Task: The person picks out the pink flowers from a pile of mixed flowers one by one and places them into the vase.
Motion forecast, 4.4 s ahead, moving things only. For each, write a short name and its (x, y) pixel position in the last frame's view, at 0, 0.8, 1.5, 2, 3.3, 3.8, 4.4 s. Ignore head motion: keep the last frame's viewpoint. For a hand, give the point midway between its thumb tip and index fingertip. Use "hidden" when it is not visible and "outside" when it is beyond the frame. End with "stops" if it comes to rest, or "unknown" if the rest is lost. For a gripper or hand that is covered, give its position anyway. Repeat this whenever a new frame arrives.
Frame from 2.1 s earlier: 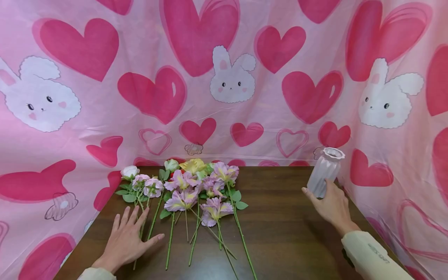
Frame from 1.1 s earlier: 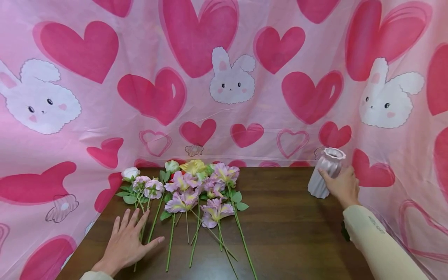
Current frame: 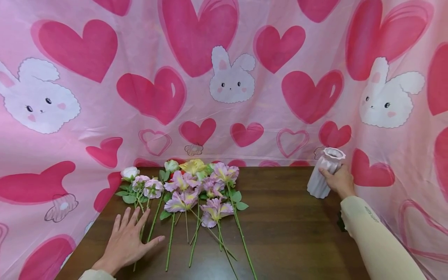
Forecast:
white ribbed vase: (324, 173) (314, 175) (300, 176) (287, 177) (268, 179) stops
right hand: (332, 169) (320, 171) (307, 172) (293, 173) (272, 175) (272, 176) (275, 180)

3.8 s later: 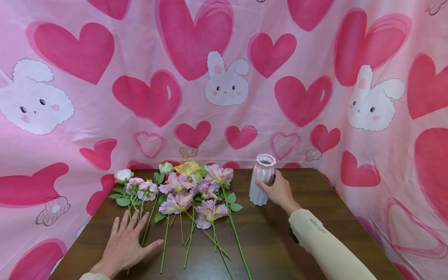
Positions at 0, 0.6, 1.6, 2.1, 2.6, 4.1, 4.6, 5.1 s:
pink rose spray: (141, 194) (141, 194) (141, 194) (141, 194) (141, 194) (142, 193) (143, 190) (151, 182)
right hand: (266, 177) (269, 181) (259, 205) (255, 213) (254, 216) (253, 224) stops

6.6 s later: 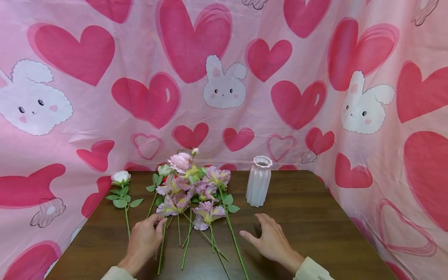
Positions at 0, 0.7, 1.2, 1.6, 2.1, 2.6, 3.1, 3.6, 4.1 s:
pink rose spray: (176, 171) (193, 174) (206, 176) (212, 178) (219, 179) (228, 180) (236, 180) (243, 182) (249, 183)
left hand: (163, 225) (176, 226) (185, 228) (191, 229) (197, 230) (205, 233) (212, 233) (218, 232) (221, 234)
right hand: (248, 226) (247, 227) (247, 227) (244, 227) (239, 227) (234, 226) (232, 226) (228, 226) (225, 226)

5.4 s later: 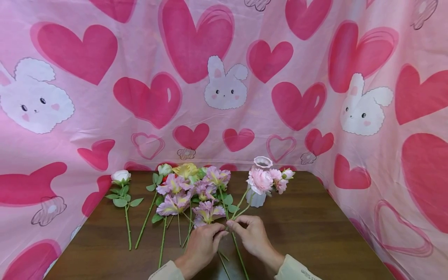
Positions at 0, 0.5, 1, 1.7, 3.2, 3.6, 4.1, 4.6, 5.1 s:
pink rose spray: (258, 187) (265, 181) (270, 176) (279, 165) (309, 142) (322, 136) (333, 132) (331, 133) (305, 131)
left hand: (227, 236) (220, 233) (211, 233) (203, 233) (199, 234) stops
right hand: (228, 229) (235, 222) (240, 216) (249, 205) (271, 174) (278, 164) (284, 154) (286, 153) (276, 158)

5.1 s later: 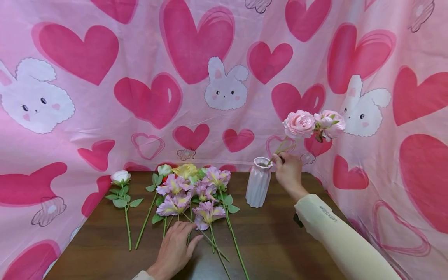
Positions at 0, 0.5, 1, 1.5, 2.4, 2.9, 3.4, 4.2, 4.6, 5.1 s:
pink rose spray: (305, 131) (292, 131) (286, 140) (272, 152) (275, 156) stops
left hand: (199, 236) (198, 237) (198, 236) (199, 236) (198, 236) (196, 234) (190, 233) (180, 237) (180, 240) (179, 242)
right hand: (276, 158) (270, 163) (267, 166) (271, 167) (265, 183) (259, 193) (254, 204) (252, 215) (251, 218) (251, 219)

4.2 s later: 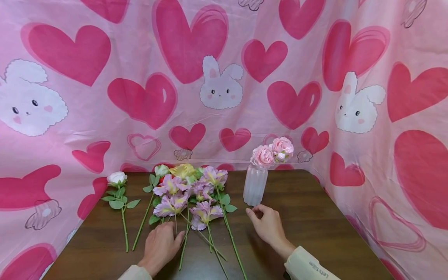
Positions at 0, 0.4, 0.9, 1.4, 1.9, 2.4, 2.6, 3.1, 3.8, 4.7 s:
pink and yellow ruffled flower: (171, 186) (171, 186) (171, 186) (172, 184) (173, 183) (175, 179) (177, 179) (182, 175) (193, 174) (205, 174)
left hand: (177, 237) (177, 241) (176, 243) (173, 241) (172, 240) (171, 237) (172, 236) (177, 233) (186, 233) (197, 236)
right hand: (249, 214) (248, 217) (248, 218) (248, 218) (248, 218) (247, 219) (247, 219) (247, 219) (245, 220) (241, 220)

